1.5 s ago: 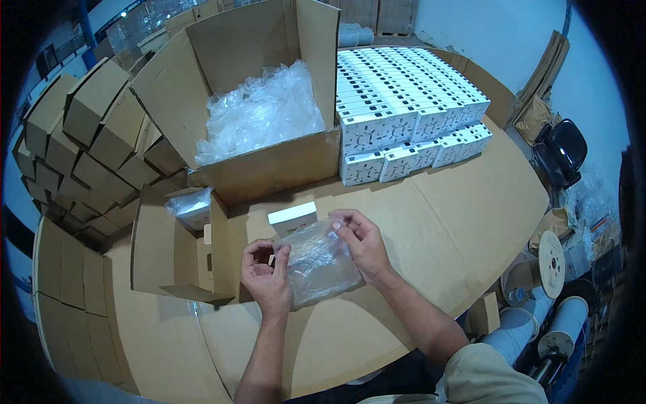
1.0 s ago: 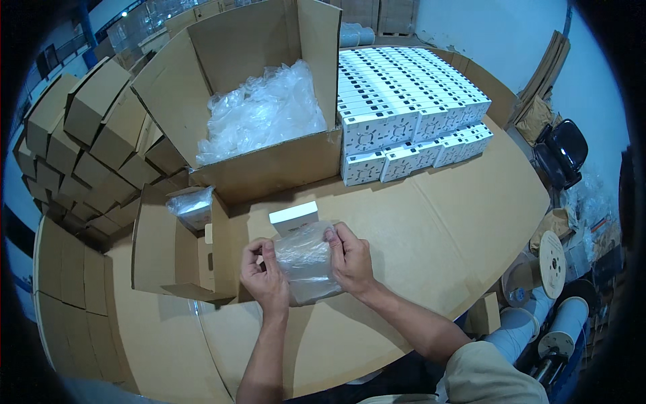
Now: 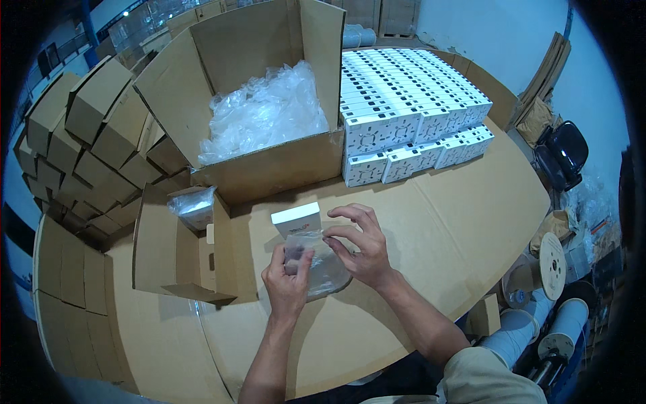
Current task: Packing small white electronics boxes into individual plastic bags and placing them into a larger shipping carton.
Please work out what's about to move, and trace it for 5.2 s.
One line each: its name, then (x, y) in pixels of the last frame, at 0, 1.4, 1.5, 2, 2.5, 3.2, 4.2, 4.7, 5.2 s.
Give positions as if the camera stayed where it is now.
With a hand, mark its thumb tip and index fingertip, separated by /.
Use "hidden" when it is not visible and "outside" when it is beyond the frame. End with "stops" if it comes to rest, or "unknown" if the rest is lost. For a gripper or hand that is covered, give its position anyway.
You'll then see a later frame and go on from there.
small white electronics box: (297, 219) (297, 219) (297, 219) (297, 219) (295, 218) (320, 188) (310, 225) (306, 228) (298, 240)
clear plastic bag: (318, 266) (320, 270) (320, 270) (310, 253) (302, 249) (305, 253) (310, 263) stops
left hand: (311, 250)/(298, 249) (333, 275)/(313, 249) (334, 276)/(314, 248) (323, 267)/(300, 243) (315, 262)/(290, 244) (316, 264)/(294, 243) (317, 265)/(296, 245) (294, 245)/(296, 245) (282, 241)/(290, 242)
right hand: (330, 241)/(330, 232) (323, 253)/(316, 248) (324, 254)/(317, 248) (358, 195)/(349, 192) (314, 229)/(307, 199) (342, 202)/(356, 186) (331, 215)/(336, 200) (326, 220)/(332, 206) (319, 221)/(319, 211)

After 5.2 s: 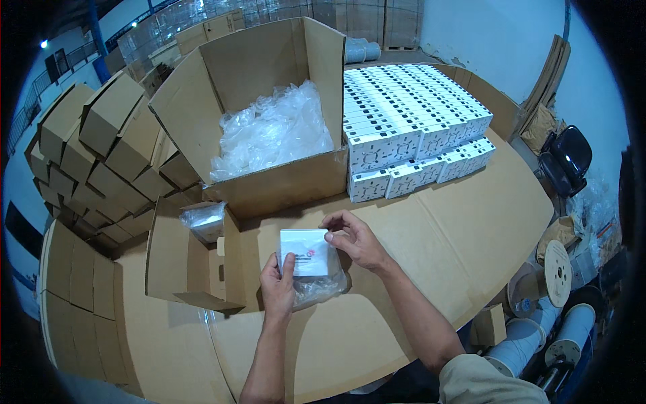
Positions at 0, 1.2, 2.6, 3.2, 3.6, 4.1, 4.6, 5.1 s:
small white electronics box: (305, 252) (304, 259) (305, 262) (305, 262) (309, 260) (306, 260) (304, 261) (270, 215)
clear plastic bag: (315, 273) (303, 255) (302, 260) (301, 261) (307, 261) (304, 261) (302, 262) (261, 215)
left hand: (290, 253)/(297, 254) (266, 248)/(281, 233) (291, 252)/(285, 258) (291, 252)/(281, 253) (299, 260)/(289, 250) (304, 263)/(293, 250) (307, 263)/(297, 251) (316, 323)/(286, 295)
right hand: (325, 235)/(326, 225) (313, 256)/(308, 220) (322, 244)/(330, 247) (322, 262)/(312, 247) (320, 260)/(315, 245) (321, 260)/(316, 244) (324, 259)/(314, 243) (292, 220)/(290, 205)

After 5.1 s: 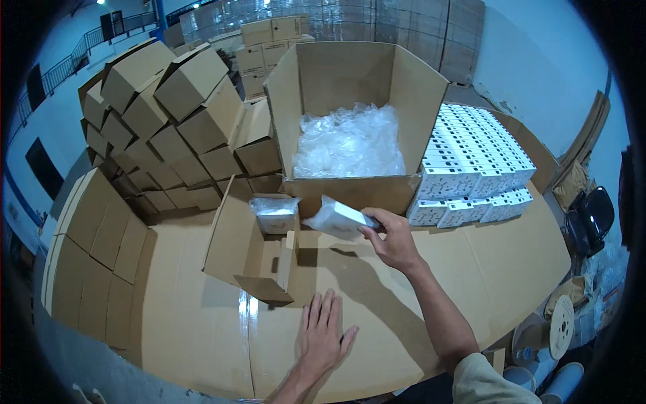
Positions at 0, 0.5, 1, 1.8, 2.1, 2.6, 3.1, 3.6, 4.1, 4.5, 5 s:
small white electronics box: (346, 220) (283, 209) (270, 216) stops
clear plastic bag: (338, 219) (276, 207) (266, 214) stops
small white electronics box: (459, 183) (459, 183) (459, 183) (459, 183) (459, 183) (459, 183) (500, 184) (499, 197) (465, 219) (373, 251) (363, 241)
left hand: (354, 329)/(335, 297) (351, 352)/(333, 322) (353, 350)/(333, 322) (354, 340)/(334, 310) (361, 307)/(347, 275) (359, 262)/(350, 238) (358, 263)/(349, 237) (359, 264)/(351, 239) (360, 261)/(355, 243) (343, 244)/(346, 241) (349, 250)/(341, 234)
right hand: (360, 230)/(361, 216) (304, 212)/(298, 196) (288, 219)/(279, 206) (295, 232)/(289, 209) (364, 250)/(362, 220) (483, 214)/(492, 192) (487, 197)/(492, 175) (491, 207)/(494, 191) (464, 231)/(467, 216) (386, 260)/(385, 244) (381, 255)/(383, 247)

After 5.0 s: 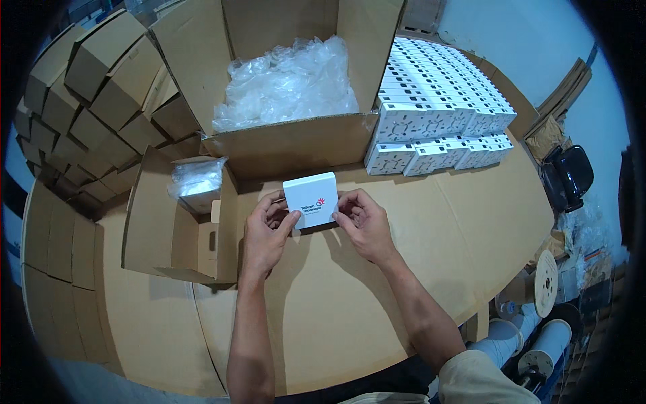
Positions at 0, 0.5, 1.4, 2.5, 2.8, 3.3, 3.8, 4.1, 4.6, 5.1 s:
small white electronics box: (311, 200) (319, 210) (323, 206) stops
clear plastic bag: hidden hidden hidden (253, 50) (248, 52) (256, 46) (284, 35) (320, 177) (334, 250) (335, 244)
left hand: (297, 213)/(286, 193) (302, 224)/(295, 205) (249, 60)/(245, 62) (246, 57)/(242, 54) (239, 59)/(240, 56) (256, 43)/(258, 43) (285, 28)/(281, 30) (326, 154)/(303, 151) (317, 222)/(319, 229) (302, 220)/(295, 217)
right hand: (337, 214)/(339, 204) (343, 220)/(344, 198) (357, 210)/(355, 192) (355, 209)/(353, 196) (354, 209)/(351, 196) (355, 208)/(352, 195) (361, 200)/(360, 187) (376, 188)/(372, 180) (348, 232)/(348, 215) (368, 215)/(365, 189)

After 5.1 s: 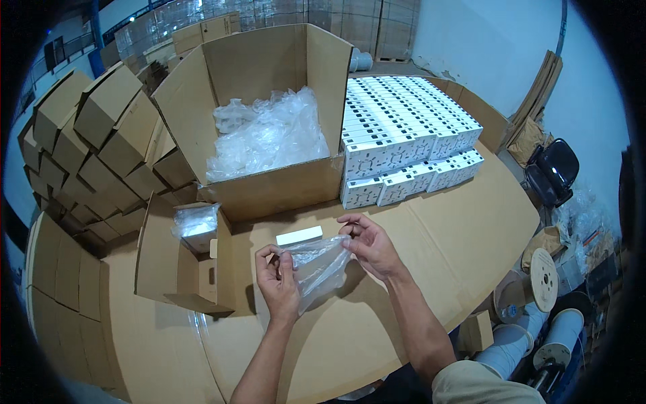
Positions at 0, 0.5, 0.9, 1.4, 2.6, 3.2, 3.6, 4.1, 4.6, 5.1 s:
clear plastic bag: (317, 271) (319, 267) (312, 268) (313, 270) (307, 271) (317, 285) (308, 279) (323, 278) (315, 279) (312, 278)
left hand: (287, 253)/(281, 250) (284, 252)/(283, 259) (274, 250)/(266, 253) (283, 256)/(286, 262) (256, 251)/(266, 247) (285, 259)/(287, 261) (273, 255)/(277, 260) (287, 259)/(292, 270) stops
right hand: (343, 244)/(339, 221) (338, 229)/(331, 236) (339, 231)/(333, 242) (339, 232)/(334, 245) (332, 256)/(327, 254) (329, 248)/(321, 255) (338, 239)/(333, 253) (345, 232)/(341, 240) (325, 256)/(327, 241) (325, 257)/(326, 245)

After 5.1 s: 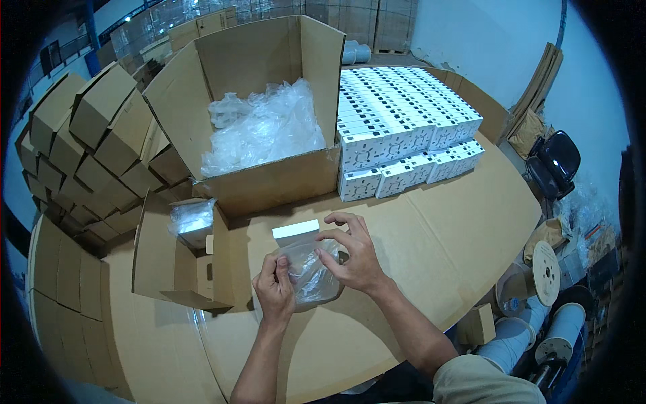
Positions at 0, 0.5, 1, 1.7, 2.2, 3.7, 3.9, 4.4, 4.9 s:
small white electronics box: (195, 224) (195, 224) (195, 224) (195, 224) (195, 224) (307, 244) (302, 251) (298, 259) (296, 267)
small white electronics box: (296, 233) (296, 233) (296, 233) (296, 233) (296, 233) (306, 244) (301, 251) (298, 260) (295, 267)
clear plastic bag: (309, 273) (301, 270) (292, 280) (305, 271) (304, 271) (309, 276) (313, 280) (310, 283) (303, 277)
left hand: (282, 256)/(288, 265) (313, 270)/(286, 256) (318, 286)/(289, 266) (318, 286)/(297, 263) (314, 285)/(295, 264) (313, 283)/(292, 264) (312, 281)/(292, 265) (284, 262)/(284, 264) (267, 260)/(278, 256)
right hand: (322, 251)/(323, 239) (323, 262)/(323, 256) (309, 272)/(305, 265) (323, 236)/(316, 234) (319, 255)/(308, 247) (328, 230)/(333, 221) (321, 235)/(327, 228) (316, 241)/(318, 231) (310, 247)/(303, 243)

